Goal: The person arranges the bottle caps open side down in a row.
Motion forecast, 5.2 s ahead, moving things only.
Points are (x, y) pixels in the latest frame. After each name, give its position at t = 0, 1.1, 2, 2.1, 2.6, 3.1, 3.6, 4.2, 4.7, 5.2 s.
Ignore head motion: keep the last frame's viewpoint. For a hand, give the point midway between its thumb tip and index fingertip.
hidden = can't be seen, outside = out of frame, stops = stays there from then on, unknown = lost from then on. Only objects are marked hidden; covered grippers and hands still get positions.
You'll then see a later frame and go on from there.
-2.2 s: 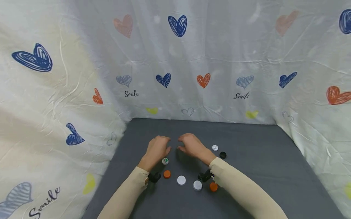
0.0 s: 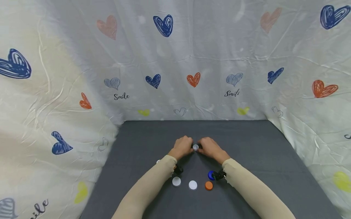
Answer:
plain white bottle cap: (195, 147) (194, 147) (191, 144) (190, 144) (187, 148) (185, 152) stops
left hand: (192, 148) (190, 148) (188, 145) (187, 146) (184, 149) (183, 153) (183, 151) (182, 152) (181, 153) (183, 155)
right hand: (196, 149) (194, 148) (190, 145) (190, 145) (187, 149) (185, 152) (186, 152) (185, 153) (188, 150) (186, 153)

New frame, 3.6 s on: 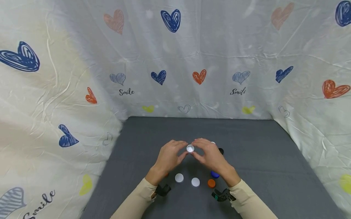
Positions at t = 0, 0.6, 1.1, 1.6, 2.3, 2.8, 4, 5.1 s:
plain white bottle cap: (190, 148) (190, 149) (189, 148) (190, 150) (190, 149) (181, 151) (174, 161) (176, 163)
left hand: (187, 149) (186, 149) (186, 150) (187, 152) (186, 151) (178, 153) (170, 163) (192, 144)
right hand: (190, 150) (190, 150) (192, 148) (190, 150) (191, 151) (181, 153) (175, 164) (200, 144)

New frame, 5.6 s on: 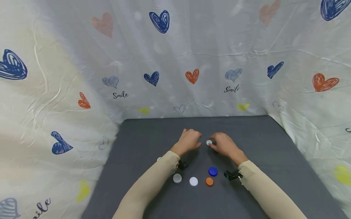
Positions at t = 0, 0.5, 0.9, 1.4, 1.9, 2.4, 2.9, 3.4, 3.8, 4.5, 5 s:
white bottle cap with gray emblem: (209, 142) (209, 142) (210, 142) (209, 142) (208, 141) (205, 140) (199, 140) (193, 141) (189, 145) (187, 150) (188, 149)
left hand: (200, 140) (205, 140) (204, 143) (204, 144) (204, 142) (202, 140) (197, 140) (191, 142) (187, 146) (184, 151) (185, 150)
right hand: (208, 142) (211, 143) (211, 145) (210, 146) (208, 143) (204, 141) (199, 141) (194, 142) (190, 146) (187, 151) (188, 151)

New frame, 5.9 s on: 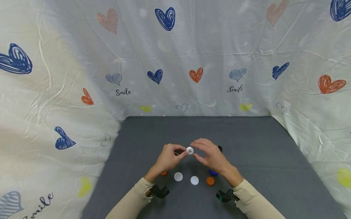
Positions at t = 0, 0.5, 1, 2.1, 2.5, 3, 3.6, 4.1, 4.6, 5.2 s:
white bottle cap with gray emblem: (190, 150) (192, 150) (188, 153) (188, 161) stops
black bottle cap: (220, 148) (220, 148) (220, 148) (220, 148) (220, 148) (220, 148) (220, 148) (221, 149) (220, 148) (214, 144)
left hand: (188, 153) (188, 152) (186, 154) (183, 161) (192, 150) (209, 147) (215, 147) (216, 149) (215, 148) (211, 144)
right hand: (191, 151) (192, 152) (188, 154) (187, 162) (198, 151) (219, 147) (223, 149) (221, 151) (220, 150) (214, 145)

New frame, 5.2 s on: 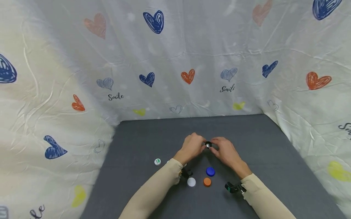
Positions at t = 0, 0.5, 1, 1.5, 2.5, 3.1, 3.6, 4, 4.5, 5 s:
black bottle cap: (208, 144) (201, 142) (193, 142) (187, 145) (185, 145) (186, 149) (191, 148) (196, 152) (199, 158) (199, 162)
left hand: (205, 144) (198, 142) (190, 143) (184, 145) (183, 146) (183, 150) (187, 149) (193, 153) (195, 161) (195, 163)
right hand: (209, 145) (201, 144) (193, 144) (187, 146) (187, 146) (187, 150) (192, 149) (197, 153) (199, 160) (199, 163)

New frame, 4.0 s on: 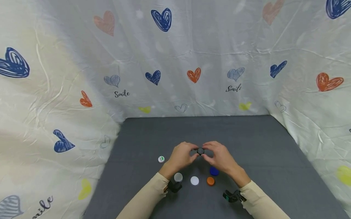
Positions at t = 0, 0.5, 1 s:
black bottle cap: (200, 151) (203, 158) (203, 161)
left hand: (198, 152) (199, 160) (199, 162)
right hand: (201, 153) (203, 159) (203, 162)

